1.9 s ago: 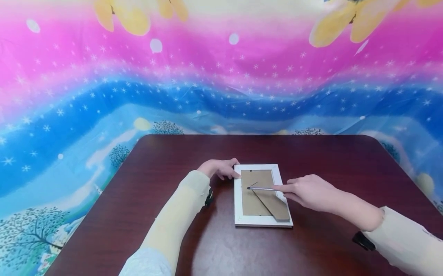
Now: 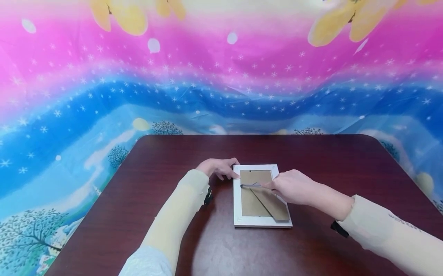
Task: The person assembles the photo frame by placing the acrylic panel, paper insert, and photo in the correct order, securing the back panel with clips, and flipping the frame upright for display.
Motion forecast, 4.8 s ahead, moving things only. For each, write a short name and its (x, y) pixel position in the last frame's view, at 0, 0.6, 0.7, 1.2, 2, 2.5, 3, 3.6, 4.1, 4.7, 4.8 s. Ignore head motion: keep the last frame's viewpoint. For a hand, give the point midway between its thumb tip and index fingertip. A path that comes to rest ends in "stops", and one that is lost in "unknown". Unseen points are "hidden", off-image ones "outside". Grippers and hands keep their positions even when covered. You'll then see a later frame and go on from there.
black and yellow screwdriver: (276, 186) (278, 193) (278, 193) (283, 192) (301, 210) (301, 212) (302, 212) (300, 210) (298, 207) (299, 202) (300, 197)
right hand: (271, 191) (275, 195) (275, 195) (279, 193) (298, 214) (298, 217) (298, 218) (297, 216) (295, 214) (296, 204) (298, 200)

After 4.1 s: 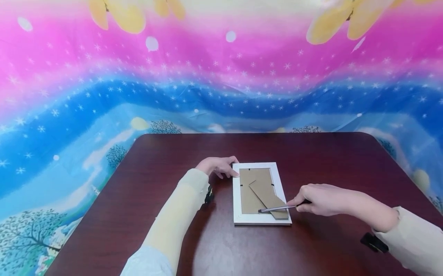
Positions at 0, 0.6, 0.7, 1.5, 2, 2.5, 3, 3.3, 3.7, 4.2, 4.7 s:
black and yellow screwdriver: (297, 205) (299, 199) (299, 194) (326, 178) (327, 183) stops
left hand: (241, 172) (241, 171) (241, 172) (241, 172) (241, 172) (241, 172) (241, 171) (240, 170) (233, 170) (231, 185) (234, 189)
right hand: (294, 211) (295, 201) (297, 197) (323, 179) (325, 183) (325, 184) (323, 177) (312, 169) (296, 177) (285, 186) (281, 190)

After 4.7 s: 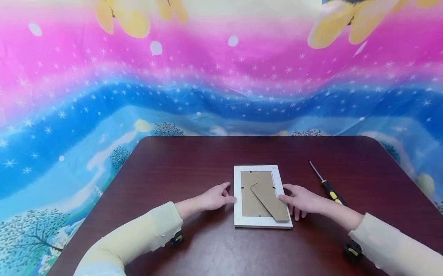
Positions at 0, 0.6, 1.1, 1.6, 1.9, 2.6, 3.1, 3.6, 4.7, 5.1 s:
white photo frame: (262, 195) (261, 195) (261, 194) (263, 189) (262, 184) (246, 173) (250, 172) (252, 173) (255, 176) (257, 177)
left hand: (235, 192) (239, 194) (240, 191) (245, 192) (247, 187) (248, 173) (254, 177) (261, 182) (249, 170) (236, 161)
right hand: (282, 193) (281, 192) (282, 192) (283, 190) (281, 185) (276, 164) (270, 146) (263, 146) (269, 151) (278, 153)

